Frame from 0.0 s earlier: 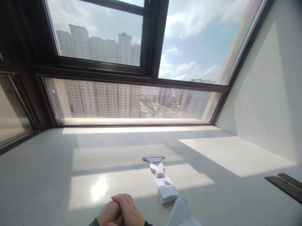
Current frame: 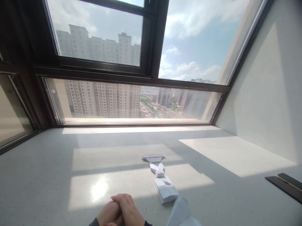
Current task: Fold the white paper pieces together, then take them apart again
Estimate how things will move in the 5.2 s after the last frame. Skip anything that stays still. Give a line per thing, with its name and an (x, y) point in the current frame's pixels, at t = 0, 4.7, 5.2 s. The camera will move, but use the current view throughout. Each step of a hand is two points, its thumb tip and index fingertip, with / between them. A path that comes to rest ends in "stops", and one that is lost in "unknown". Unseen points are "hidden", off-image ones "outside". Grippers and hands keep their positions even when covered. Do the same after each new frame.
pile of folded white paper pieces: (165, 187) (123, 187) (121, 192)
left hand: (123, 210)/(130, 198) (149, 204)/(154, 191) (116, 179)/(112, 166)

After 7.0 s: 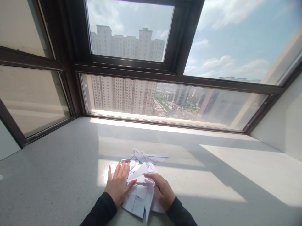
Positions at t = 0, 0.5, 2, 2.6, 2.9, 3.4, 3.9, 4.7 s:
left hand: (135, 181)/(131, 165) (136, 184)/(133, 168) (137, 184)/(133, 168) (136, 184)/(133, 169) (136, 184)/(132, 168) (136, 184)/(133, 168) (136, 183)/(134, 168) (132, 176)/(131, 164)
right hand: (155, 187)/(143, 178) (156, 189)/(145, 179) (155, 189)/(145, 179) (155, 188)/(144, 180) (155, 188)/(145, 179) (154, 187)/(145, 179) (162, 166)/(162, 157) (150, 172)/(149, 163)

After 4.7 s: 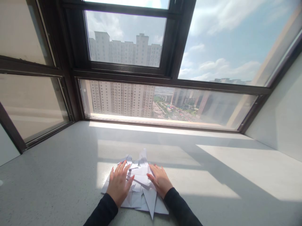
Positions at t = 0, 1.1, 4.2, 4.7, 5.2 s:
pile of folded white paper pieces: (139, 184) (143, 190) (104, 172) (108, 169) (108, 170)
left hand: (131, 177)/(130, 166) (150, 221)/(150, 185) (155, 180)/(154, 167) (106, 159)/(105, 153) (107, 160)/(105, 153)
right hand: (149, 173)/(148, 164) (149, 176)/(147, 166) (163, 166)/(157, 165) (162, 166)/(156, 166) (159, 170)/(155, 167)

